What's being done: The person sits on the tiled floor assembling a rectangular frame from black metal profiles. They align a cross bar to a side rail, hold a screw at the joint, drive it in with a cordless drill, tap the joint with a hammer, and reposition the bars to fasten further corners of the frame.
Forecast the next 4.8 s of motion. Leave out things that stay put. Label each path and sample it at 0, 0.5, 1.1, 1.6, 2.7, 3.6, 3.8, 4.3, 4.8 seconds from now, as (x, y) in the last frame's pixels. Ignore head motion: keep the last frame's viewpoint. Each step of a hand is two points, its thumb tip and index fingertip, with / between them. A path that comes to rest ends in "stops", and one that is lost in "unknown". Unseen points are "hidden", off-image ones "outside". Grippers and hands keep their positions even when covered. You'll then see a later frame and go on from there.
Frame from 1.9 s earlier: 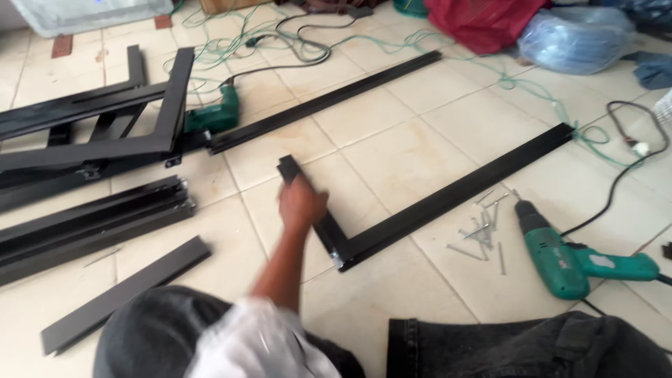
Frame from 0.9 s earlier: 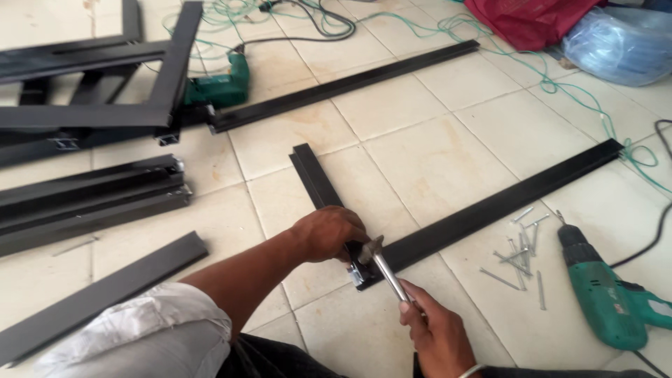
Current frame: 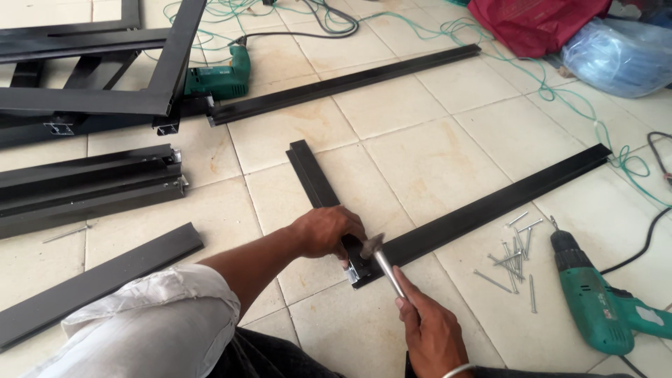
L-shaped black metal frame: (485, 213) (483, 210) (481, 209) (521, 212) (599, 230) (534, 199) stops
small metal-handled hammer: (391, 275) (382, 277) (408, 271) (449, 280) (428, 269) (446, 268) (437, 266) (426, 263) (427, 261)
left hand: (346, 258)/(361, 243) (338, 254)/(359, 241) (338, 247)/(362, 235) (374, 252)/(372, 249) (416, 330)/(388, 276) (374, 247)/(364, 232) stops
right hand: (399, 301)/(398, 262) (392, 302)/(388, 264) (406, 293)/(411, 277) (413, 278)/(424, 282) (386, 305)/(414, 283) (454, 286)/(448, 262) (441, 283)/(437, 258) (438, 278)/(430, 251) (440, 279)/(432, 252)

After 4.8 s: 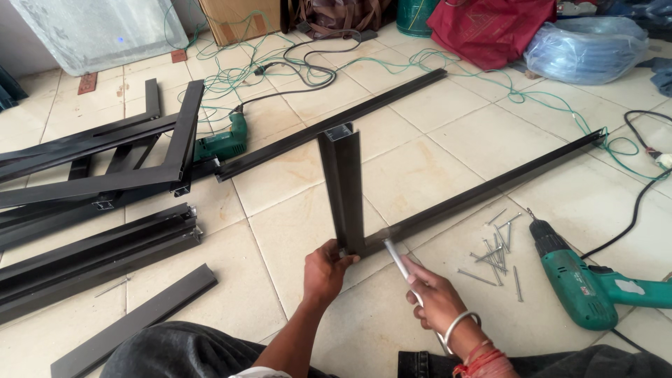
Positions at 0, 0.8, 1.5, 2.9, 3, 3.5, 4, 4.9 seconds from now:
L-shaped black metal frame: (481, 194) (482, 194) (482, 195) (480, 195) (480, 194) (480, 186) (456, 163) (489, 90)
small metal-handled hammer: (400, 265) (405, 260) (401, 257) (397, 265) (408, 264) (459, 290) (463, 311) (463, 311)
left hand: (355, 258)/(347, 247) (351, 258)/(342, 242) (354, 257)/(348, 244) (353, 256)/(345, 244) (352, 255)/(346, 243) (354, 237)/(344, 233) (366, 149)/(343, 142) (418, 208)/(341, 104)
right hand: (411, 278)/(404, 256) (410, 273)/(406, 253) (404, 273)/(399, 249) (404, 280)/(401, 257) (417, 280)/(413, 261) (482, 309)/(480, 297) (411, 262)/(448, 199) unknown

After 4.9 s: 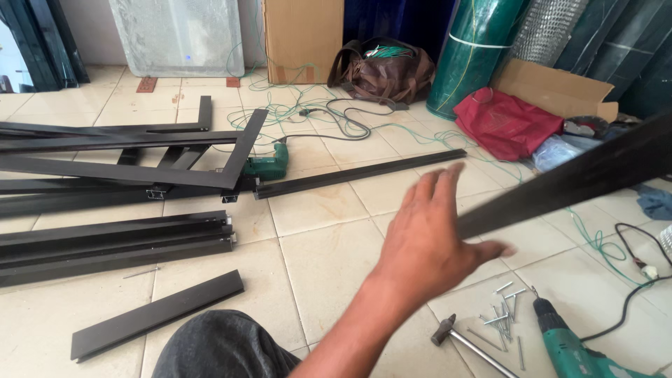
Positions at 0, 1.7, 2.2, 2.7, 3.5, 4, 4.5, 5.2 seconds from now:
L-shaped black metal frame: (572, 181) (451, 273) (445, 270) (458, 269) (463, 303) (472, 296) (485, 289) (488, 291)
short black metal bar: (160, 314) (160, 314) (160, 314) (160, 314) (160, 314) (211, 295) (286, 268) (272, 287)
left hand: (501, 250)/(453, 164) (385, 310)/(372, 288) (385, 307)/(354, 290) (386, 314)/(374, 289) (410, 335)/(410, 322) (249, 294)/(245, 265) (291, 277)/(293, 264) (309, 298)/(321, 287)

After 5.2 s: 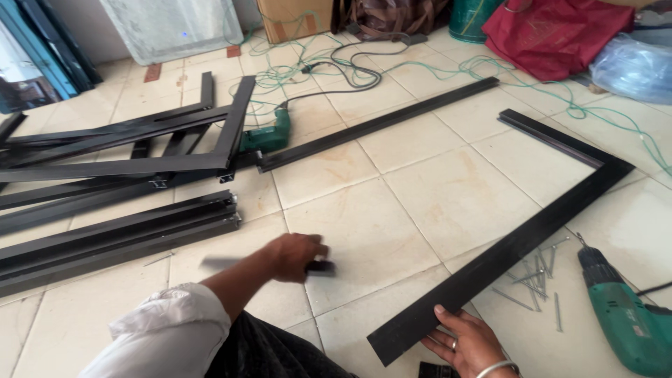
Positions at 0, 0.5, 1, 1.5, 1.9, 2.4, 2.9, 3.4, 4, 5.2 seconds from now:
L-shaped black metal frame: (517, 248) (518, 246) (519, 248) (513, 243) (517, 236) (523, 234) (520, 239) (519, 238) (514, 227) (514, 225)
short black metal bar: (271, 266) (321, 267) (337, 243) (338, 235) (344, 252) (345, 251) (343, 256) (349, 256) (352, 242) (350, 239)
long silver screw: (512, 299) (512, 299) (512, 299) (512, 299) (512, 299) (512, 299) (512, 299) (512, 299) (504, 294) (428, 312)
left hand: (309, 274)/(322, 260) (317, 281)/(346, 266) (338, 248)/(332, 242) (346, 233)/(336, 233) (352, 246)/(354, 252) (375, 273)/(383, 274) (375, 289)/(377, 287) (391, 297)/(387, 295) (391, 281)/(381, 282) (391, 274)/(388, 275)
right hand: (439, 307)/(434, 308) (442, 307)/(439, 310) (443, 308)/(436, 310) (447, 297)/(437, 300) (449, 291)/(436, 291) (447, 292)/(433, 281) (440, 304)/(429, 295) (448, 305)/(442, 293) (507, 296)/(505, 282) (445, 321)/(445, 319)

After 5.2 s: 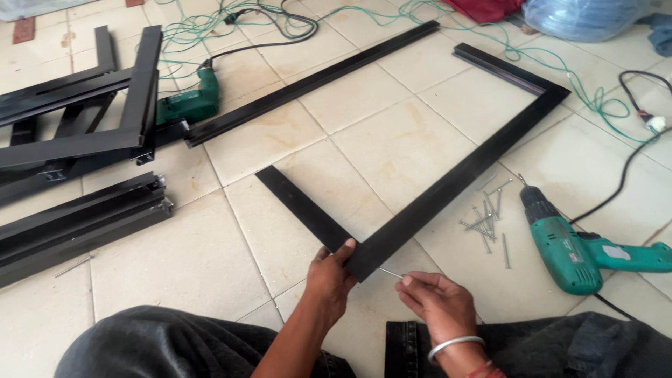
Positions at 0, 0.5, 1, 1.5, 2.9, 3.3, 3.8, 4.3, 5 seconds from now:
long silver screw: (392, 273) (379, 284) (381, 278) (379, 274) (385, 274) (387, 277) stops
left hand: (350, 241)/(348, 241) (349, 240)/(350, 241) (350, 243)/(352, 244) (347, 240)/(348, 243) (350, 242)/(346, 246) (351, 242)/(350, 247) (355, 244)/(361, 250) stops
right hand: (409, 278)/(408, 276) (381, 300)/(380, 289) (385, 287)/(386, 277) (386, 283)/(387, 272) (392, 281)/(390, 272) (390, 281)/(400, 272) (390, 280)/(403, 276) (390, 281)/(403, 277) (389, 283)/(391, 279)

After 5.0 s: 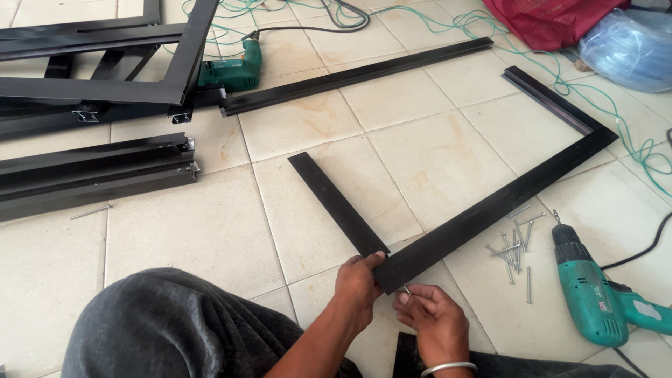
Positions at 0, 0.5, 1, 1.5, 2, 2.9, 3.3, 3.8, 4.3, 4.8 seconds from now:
L-shaped black metal frame: (504, 203) (504, 203) (507, 203) (506, 203) (503, 201) (504, 187) (499, 183) stops
short black metal bar: (337, 204) (333, 207) (334, 206) (334, 206) (331, 200) (331, 180) (331, 176) (332, 175) (330, 174) (327, 173)
long silver screw: (406, 290) (405, 288) (403, 289) (402, 287) (399, 280) (382, 260) (379, 253) (381, 254) (380, 252) (380, 248)
teal drill with black chuck: (594, 301) (594, 301) (594, 301) (594, 301) (594, 301) (567, 312) (453, 354) (458, 356) (461, 357) (463, 357)
left hand: (379, 252)/(383, 258) (378, 255)/(383, 262) (375, 249)/(379, 256) (375, 250)/(378, 256) (362, 218)/(372, 232) (357, 198)/(364, 208) (355, 193)/(361, 203) (356, 193)/(363, 202) (354, 191)/(362, 201) (352, 188)/(361, 199)
right hand: (405, 294)/(406, 291) (405, 288)/(398, 301) (404, 294)/(403, 299) (406, 289)/(400, 299) (409, 289)/(401, 291) (543, 321)/(543, 266) (476, 354)/(452, 315) (471, 363)/(455, 314) (469, 367)/(457, 307) (470, 364)/(457, 306)

